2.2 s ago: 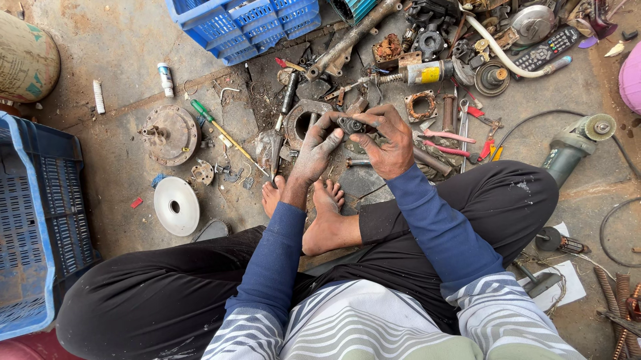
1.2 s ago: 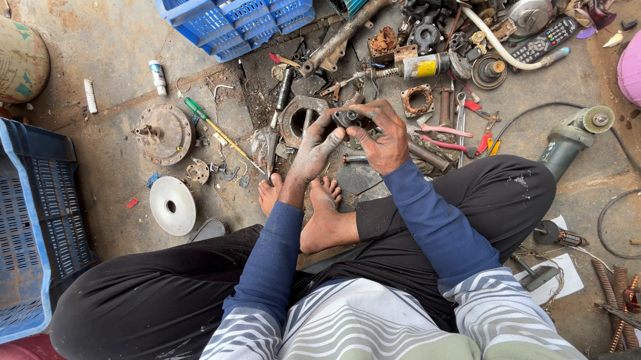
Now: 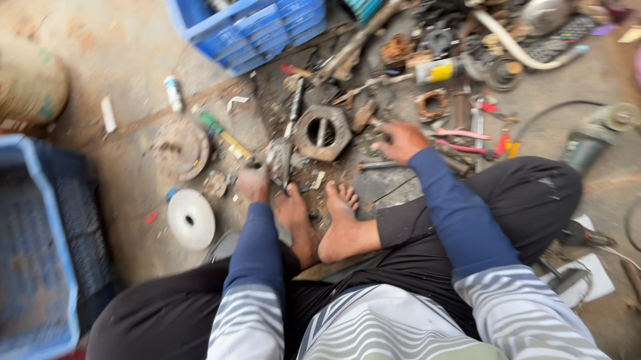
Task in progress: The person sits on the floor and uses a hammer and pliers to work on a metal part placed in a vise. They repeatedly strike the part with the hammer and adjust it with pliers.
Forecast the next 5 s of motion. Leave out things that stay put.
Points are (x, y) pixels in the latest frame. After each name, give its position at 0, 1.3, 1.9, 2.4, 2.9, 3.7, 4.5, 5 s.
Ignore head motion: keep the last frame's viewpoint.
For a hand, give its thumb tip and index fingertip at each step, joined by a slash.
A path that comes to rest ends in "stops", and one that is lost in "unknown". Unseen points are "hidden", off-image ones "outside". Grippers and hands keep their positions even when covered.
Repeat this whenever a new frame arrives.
small dark metal flanged part: (253, 166) (206, 154) (212, 151) (194, 156) (190, 159) (208, 182) (192, 167) (194, 168)
long screwdriver with green handle and yellow shaft: (236, 147) (289, 172) (330, 160) (324, 167) (324, 175) (334, 183) (311, 179) (341, 155)
left hand: (263, 167)/(252, 171) (217, 162)/(227, 161) (255, 165)/(235, 142) (238, 165)/(215, 149) (235, 175)/(201, 168) (243, 201)/(215, 201) (240, 180)/(203, 180) (240, 186)/(214, 178)
right hand: (372, 148)/(377, 130) (368, 174)/(368, 159) (391, 182)/(380, 162) (389, 185)/(379, 167) (394, 192)/(378, 171) (393, 190)/(376, 173) (375, 193)/(360, 171) (389, 170)/(379, 143)

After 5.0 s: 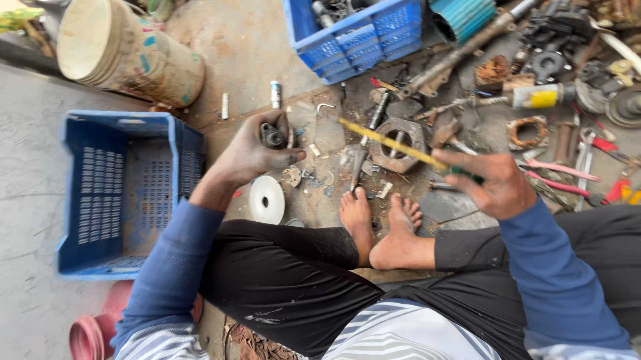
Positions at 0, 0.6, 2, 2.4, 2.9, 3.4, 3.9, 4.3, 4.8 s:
small dark metal flanged part: (272, 135) (296, 129) (295, 125) (376, 75) (368, 79) (378, 81) (372, 195) (392, 124) (408, 120)
long screwdriver with green handle and yellow shaft: (396, 146) (605, 119) outside stops
rusty hammer with steel handle: (473, 154) (473, 154) (473, 154) (473, 154) (473, 154) (473, 154) (473, 154) (473, 154) (497, 152)
left hand: (303, 158)/(285, 146) (301, 143)/(305, 129) (300, 137)/(296, 117) (365, 95)/(365, 63) (372, 88)/(368, 84) (378, 81)/(381, 75) (369, 184)/(371, 185) (393, 123)/(394, 121) (408, 123)/(413, 115)
right hand: (448, 178)/(441, 149) (567, 109)/(562, 113) unknown

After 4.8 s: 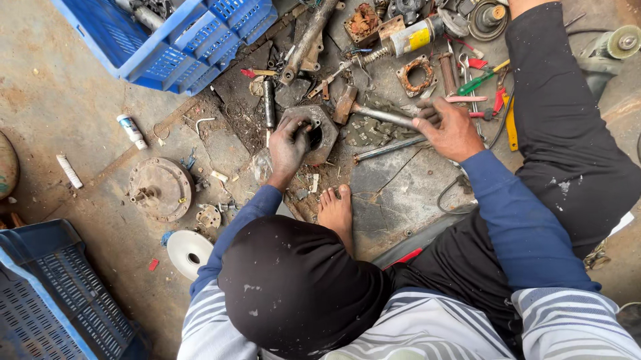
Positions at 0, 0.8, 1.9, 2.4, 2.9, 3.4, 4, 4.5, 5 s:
rusty hammer with steel handle: (391, 118) (392, 126) (381, 150) (350, 155) (354, 156) (361, 149) (396, 149) (406, 162) (408, 166)
left hand: (305, 130)/(306, 120) (310, 134)/(306, 123) (322, 133)/(310, 122) (316, 139)/(307, 122) (326, 133)/(307, 122) (326, 135)/(317, 127) (293, 122)/(301, 118) (280, 126)/(297, 128) (297, 136)/(291, 136)
right hand: (416, 124)/(420, 107) (423, 146)/(429, 125) (392, 192)/(395, 170) (360, 185)/(343, 155) (365, 186)/(347, 157) (369, 181)/(353, 154) (395, 175)/(393, 149) (401, 173)/(399, 157) (400, 171)/(398, 159)

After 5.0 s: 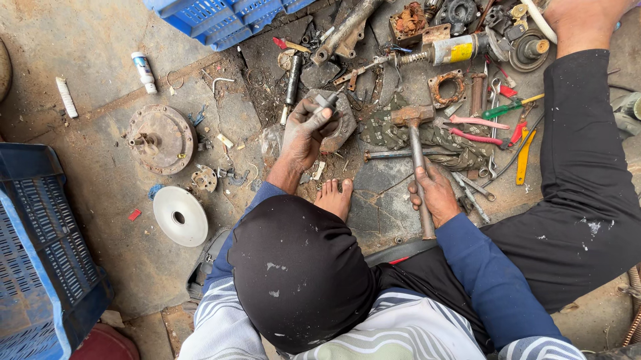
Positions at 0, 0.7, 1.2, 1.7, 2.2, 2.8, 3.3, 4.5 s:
small dark metal flanged part: (322, 106) (309, 114) (321, 108) (321, 107) (317, 111) (318, 107) (322, 109) hidden
rusty hammer with steel handle: (420, 165) (418, 162) (417, 160) (368, 145) (353, 134) (364, 133) (405, 151) (351, 141)
left hand: (325, 110)/(317, 109) (319, 119)/(309, 107) (326, 114)/(321, 99) (328, 115)/(320, 96) (330, 114)/(320, 95) (327, 118)/(319, 100) (329, 117)/(314, 101) (324, 114)/(305, 96)
right hand: (418, 168)/(416, 156) (415, 167)/(415, 155) (414, 149)/(406, 158) (369, 153)/(370, 153) (355, 140)/(361, 137) (367, 145)/(371, 139) (403, 162)/(405, 162) (357, 153)/(352, 126)

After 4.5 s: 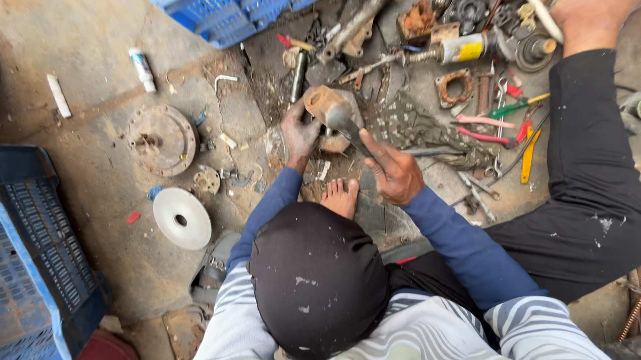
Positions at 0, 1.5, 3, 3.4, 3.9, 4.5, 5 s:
small dark metal flanged part: hidden (325, 115) (326, 105) (307, 99) (327, 111) (392, 160) (392, 160)
rusty hammer with steel handle: (363, 147) (388, 144) (434, 145) (435, 143) (436, 142) (444, 154) (444, 154)
left hand: (330, 116)/(311, 97) (329, 119)/(309, 96) (326, 113)/(315, 95) (308, 101)/(300, 93) (323, 115)/(315, 108) (331, 138)/(323, 130) (330, 160)/(310, 134)
right hand: (368, 159)/(365, 132) (390, 152)/(395, 131) (427, 152)/(442, 154) (429, 154)/(443, 154) (416, 151)/(432, 138) (373, 184)/(375, 186) (373, 184)/(382, 185)

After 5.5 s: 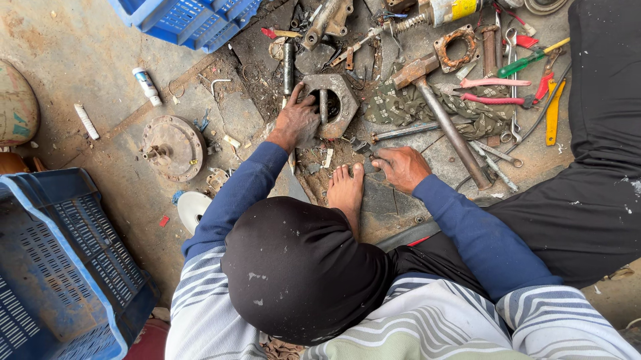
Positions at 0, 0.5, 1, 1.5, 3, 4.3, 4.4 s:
small dark metal flanged part: (362, 147) (362, 147) (362, 147) (362, 147) (330, 96) stops
left hand: (321, 151)/(309, 121) (316, 145)/(303, 127) (323, 133)/(317, 131) (322, 138)/(325, 131) (327, 103)/(324, 90) (314, 141)/(312, 120) (325, 158)/(323, 139)
right hand: (373, 163)/(379, 160) (375, 161)/(384, 163) (373, 152)/(376, 154) (368, 151)/(372, 148) (368, 130)/(372, 110) (396, 124)/(398, 114) (411, 123)/(413, 117)

